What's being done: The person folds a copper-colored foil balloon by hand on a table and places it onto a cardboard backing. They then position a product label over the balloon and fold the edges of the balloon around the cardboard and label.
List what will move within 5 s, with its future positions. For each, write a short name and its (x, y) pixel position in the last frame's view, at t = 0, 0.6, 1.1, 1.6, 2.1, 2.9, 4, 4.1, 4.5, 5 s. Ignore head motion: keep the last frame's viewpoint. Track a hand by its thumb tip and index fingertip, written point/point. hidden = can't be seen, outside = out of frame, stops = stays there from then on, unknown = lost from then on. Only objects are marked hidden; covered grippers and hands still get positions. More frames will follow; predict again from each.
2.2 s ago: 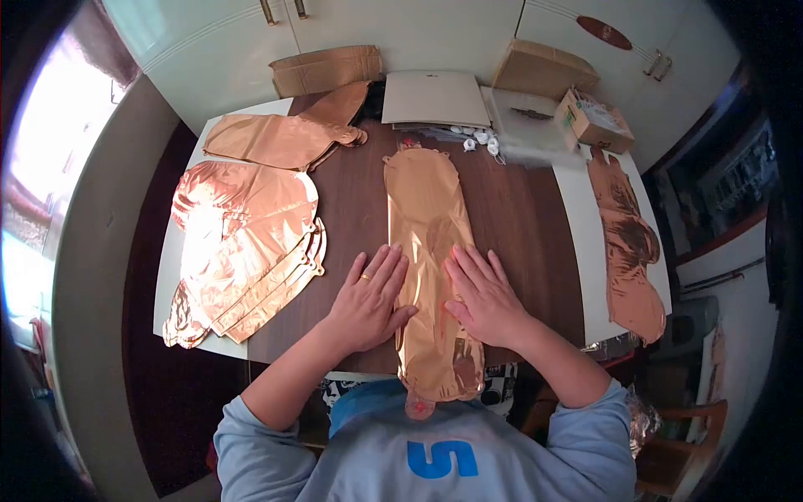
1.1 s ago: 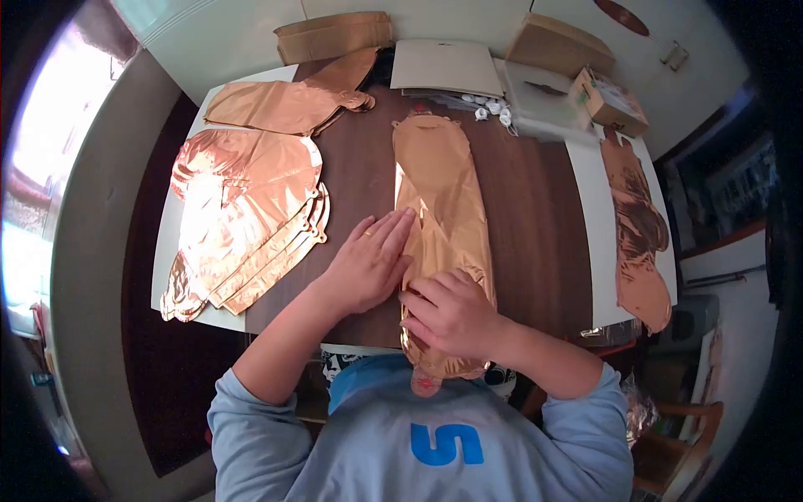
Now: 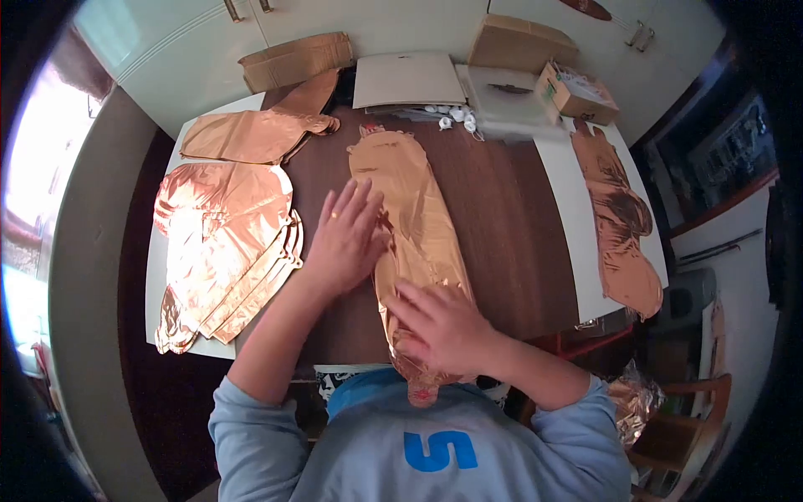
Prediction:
left hand: (383, 238)/(377, 195) (409, 283)/(384, 222) (451, 244)/(444, 203) (445, 216)/(436, 180) (420, 232)/(411, 180) (421, 309)/(403, 251) stops
right hand: (400, 343)/(393, 298) (439, 307)/(445, 250) (439, 308)/(444, 253) (450, 342)/(451, 284) (479, 302)/(470, 262) (400, 97)/(408, 85) (403, 109)/(406, 102) (409, 107)/(413, 91) (465, 112)/(453, 80) (457, 101)/(456, 95)

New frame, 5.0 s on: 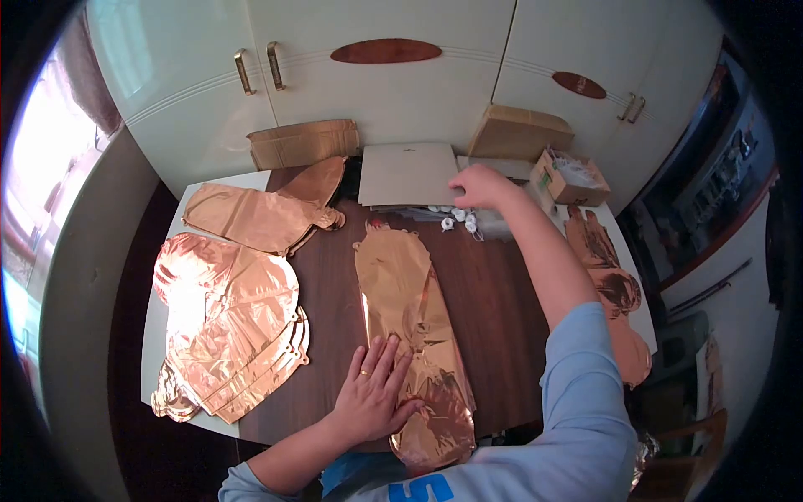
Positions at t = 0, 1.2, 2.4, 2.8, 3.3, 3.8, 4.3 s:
long folded copper foil balloon: (410, 339) (410, 339) (410, 339) (410, 339) (410, 339) (414, 389) (426, 403)
FALL cardboard label card: (409, 174) (410, 173) (407, 162) (417, 145) (419, 328) (405, 340) (418, 352)
right hand: (459, 200)/(458, 192) (456, 200)/(459, 202) (437, 183)/(435, 180) (449, 141)/(454, 143) (444, 373)/(426, 368) (458, 449)/(444, 416) (462, 460)/(452, 454)

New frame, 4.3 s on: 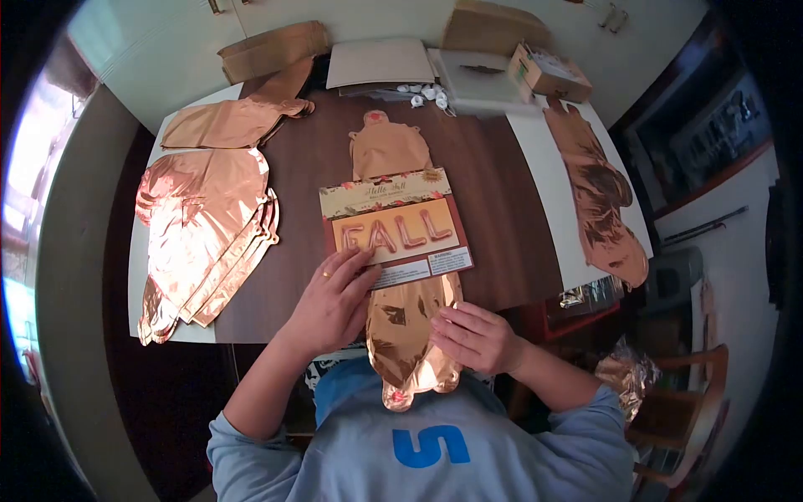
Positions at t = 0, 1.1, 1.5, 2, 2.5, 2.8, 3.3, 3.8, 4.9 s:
long folded copper foil balloon: (408, 289) (406, 332) (400, 256) (412, 258) (462, 214) (421, 235) (379, 264) (381, 260) (394, 239)
FALL cardboard label card: (394, 228) (402, 262) (405, 254) (417, 264) (511, 212) (435, 258) (399, 283) (399, 278) (403, 254)
left hand: (363, 303)/(377, 267) (364, 332)/(368, 323) (363, 311)/(352, 296) (380, 341)/(403, 313) (390, 341)/(364, 297) (423, 335)/(395, 274) (384, 355)/(408, 328) (360, 346)/(390, 322) (366, 315)/(354, 269)
right hand: (448, 348)/(435, 338) (459, 319)/(459, 300) (458, 297)/(461, 255) (449, 337)/(452, 302) (511, 301)/(503, 293) (475, 285)/(446, 272) (435, 325)/(408, 332) (420, 323)/(395, 331) (442, 320)/(450, 256)

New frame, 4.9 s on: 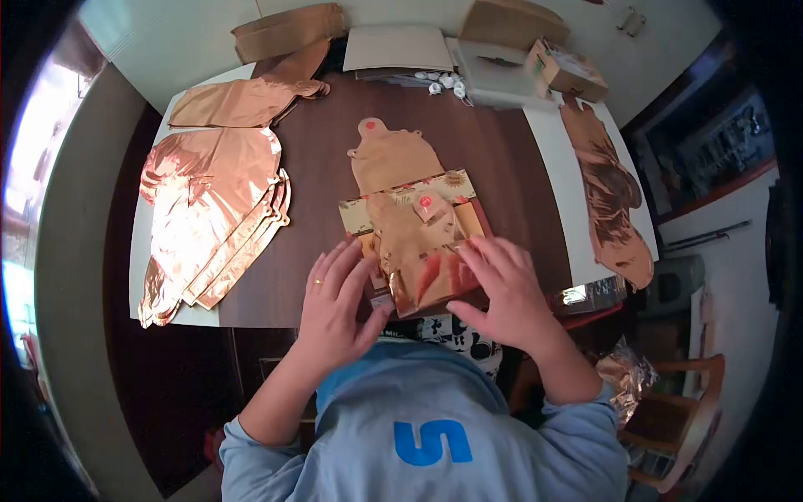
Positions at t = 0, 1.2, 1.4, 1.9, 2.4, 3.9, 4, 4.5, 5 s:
long folded copper foil balloon: (409, 226) (430, 216) (432, 215) (432, 213) (423, 211) (409, 224) stops
FALL cardboard label card: (420, 241) (437, 232) (434, 233) (432, 232) (420, 235) (482, 157) stops
left hand: (379, 303)/(370, 254) (383, 245)/(396, 201) (376, 246)/(392, 202) (441, 322)/(430, 253) (447, 325)/(461, 269) (396, 314)/(372, 254) (396, 314)/(371, 254) (395, 312)/(374, 254) (431, 342)/(440, 284)
right hand: (454, 310)/(466, 246) (421, 282)/(449, 225) (426, 281)/(452, 227) (439, 277)/(456, 228) (473, 188)/(473, 158) (462, 288)/(471, 282) (461, 291)/(472, 287) (456, 292)/(470, 283) (459, 287)/(479, 245)

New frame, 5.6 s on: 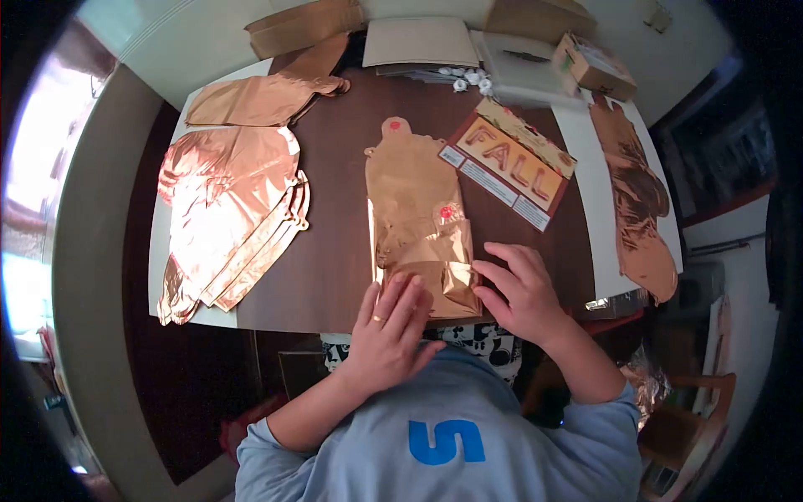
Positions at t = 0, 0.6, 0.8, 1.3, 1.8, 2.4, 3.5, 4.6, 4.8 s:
long folded copper foil balloon: (419, 228) (417, 229) (416, 230) (418, 228) (423, 225) (426, 224) (449, 256) (444, 256) (442, 253)
left hand: (436, 346)/(428, 293) (389, 284)/(367, 286) (381, 281)/(366, 285) (435, 348)/(437, 289) (419, 339)/(402, 277) (426, 328)/(408, 264) (411, 326)/(401, 279) (397, 319)/(400, 283) (414, 322)/(435, 293)
right hand: (479, 292)/(480, 264) (466, 292)/(470, 256) (463, 296)/(463, 255) (464, 289)/(462, 253) (460, 295)/(462, 253) (464, 291)/(464, 253) (482, 352)/(472, 332) (459, 349)/(460, 354) (461, 346)/(463, 350)

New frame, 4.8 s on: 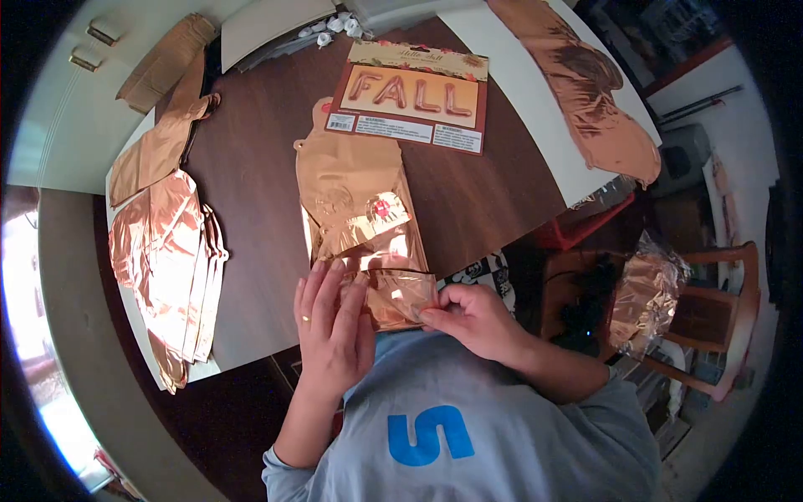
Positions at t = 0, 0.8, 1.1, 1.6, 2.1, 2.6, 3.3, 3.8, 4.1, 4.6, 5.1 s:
long folded copper foil balloon: (359, 226) (353, 225) (354, 225) (353, 225) (352, 225) (353, 223) (352, 228) (340, 233) (339, 233) (331, 239) (333, 241)
left hand: (356, 312)/(359, 276) (345, 308)/(341, 284) (337, 311)/(338, 281) (331, 315)/(305, 310) (332, 304)/(312, 301) (322, 306)/(321, 305) (340, 328)/(332, 321) (341, 341)/(327, 318) (339, 342)/(328, 321) (332, 344)/(327, 318) (331, 347)/(315, 316)

